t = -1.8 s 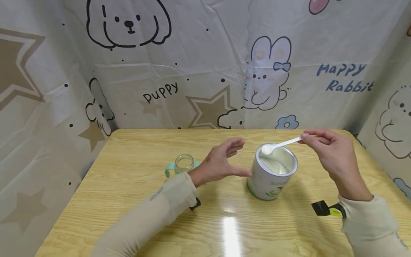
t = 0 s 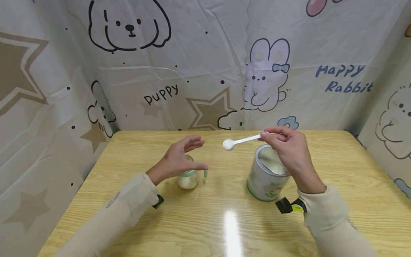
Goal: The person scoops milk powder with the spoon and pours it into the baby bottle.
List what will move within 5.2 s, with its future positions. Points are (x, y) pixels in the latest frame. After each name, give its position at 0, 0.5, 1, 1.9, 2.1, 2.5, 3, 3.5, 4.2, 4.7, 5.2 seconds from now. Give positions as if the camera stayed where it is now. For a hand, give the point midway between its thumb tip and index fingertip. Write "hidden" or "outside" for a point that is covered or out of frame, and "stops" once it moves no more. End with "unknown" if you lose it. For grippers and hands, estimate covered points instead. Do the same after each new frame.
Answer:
white plastic measuring spoon: (241, 141) (228, 143) (216, 147) (198, 153) (197, 154) (197, 157) (195, 158) (196, 158) (210, 147) (229, 147) (248, 147)
left hand: (205, 151) (196, 158) (193, 163) (192, 164) (192, 164) (192, 164) (192, 164) (191, 164) (195, 156) (204, 153) (215, 151)
right hand: (261, 132) (247, 136) (234, 141) (214, 146) (212, 147) (210, 151) (208, 157) (209, 157) (226, 146) (245, 146) (266, 146)

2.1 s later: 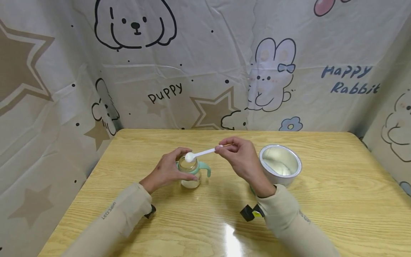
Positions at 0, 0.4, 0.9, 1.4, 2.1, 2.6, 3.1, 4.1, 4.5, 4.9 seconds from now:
white plastic measuring spoon: (202, 153) (201, 157) (199, 158) (200, 158) (215, 146) (234, 147) (253, 147) (285, 148) (286, 153) (283, 157)
left hand: (195, 163) (195, 163) (195, 163) (195, 164) (199, 155) (209, 152) (220, 151) (248, 158) (259, 160) (266, 158)
right hand: (217, 147) (214, 151) (212, 156) (213, 156) (231, 146) (250, 146) (271, 146) (306, 143) (303, 148) (295, 152)

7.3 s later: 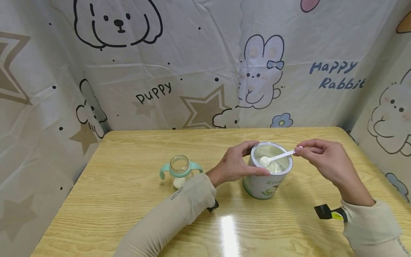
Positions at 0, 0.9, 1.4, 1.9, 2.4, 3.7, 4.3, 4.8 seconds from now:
white plastic measuring spoon: (277, 157) (280, 150) (277, 146) (268, 143) (257, 143) (222, 147) (205, 151) (194, 153)
left hand: (262, 156) (260, 155) (253, 154) (242, 150) (231, 147) (194, 154) (187, 162) (186, 164)
right hand: (293, 148) (298, 142) (295, 138) (286, 136) (274, 135) (238, 140) (221, 145) (209, 147)

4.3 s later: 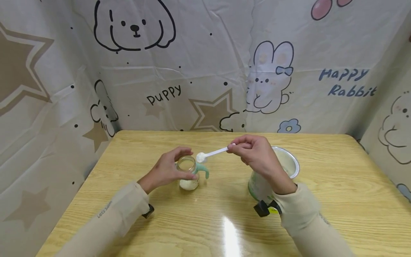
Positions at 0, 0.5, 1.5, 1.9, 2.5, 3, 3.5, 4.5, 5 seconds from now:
white plastic measuring spoon: (213, 153) (202, 154) (195, 161) (195, 161) (202, 155) (219, 146) (240, 145) (267, 145) (278, 147)
left hand: (195, 163) (194, 165) (193, 165) (193, 165) (194, 156) (203, 150) (219, 150) (237, 156) (247, 159)
right hand: (228, 147) (217, 149) (207, 160) (208, 159) (216, 151) (236, 142) (257, 140) (285, 140) (296, 141)

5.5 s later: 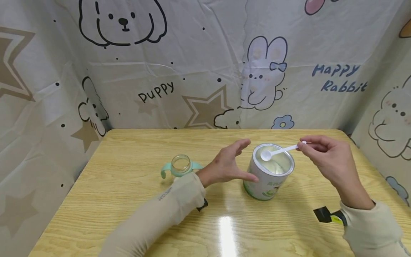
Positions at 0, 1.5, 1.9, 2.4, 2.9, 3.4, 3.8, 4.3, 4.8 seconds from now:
white plastic measuring spoon: (280, 151) (273, 161) (275, 159) (280, 156) (280, 152) (279, 148) (275, 145) (262, 143) (250, 143)
left hand: (252, 159) (264, 159) (264, 160) unknown
right hand: (296, 143) (269, 159) (287, 149) (297, 147) (297, 144) (298, 140) (293, 137) (281, 135) (268, 135)

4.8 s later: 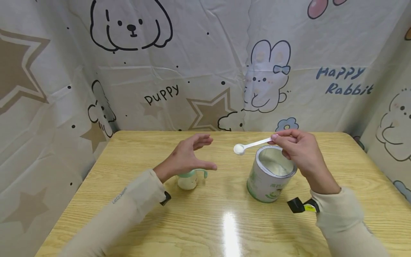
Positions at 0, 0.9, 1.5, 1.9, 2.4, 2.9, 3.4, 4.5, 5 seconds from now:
white plastic measuring spoon: (252, 144) (226, 145) (206, 150) (199, 152) (194, 157) (195, 159) (196, 156) (224, 146) (241, 145)
left hand: (214, 151) (189, 156) (187, 163) (187, 163) (188, 164) (188, 164) (188, 162) (202, 156) (213, 154)
right hand: (270, 137) (243, 137) (223, 142) (213, 145) (204, 152) (207, 156) (210, 152) (241, 142) (259, 142)

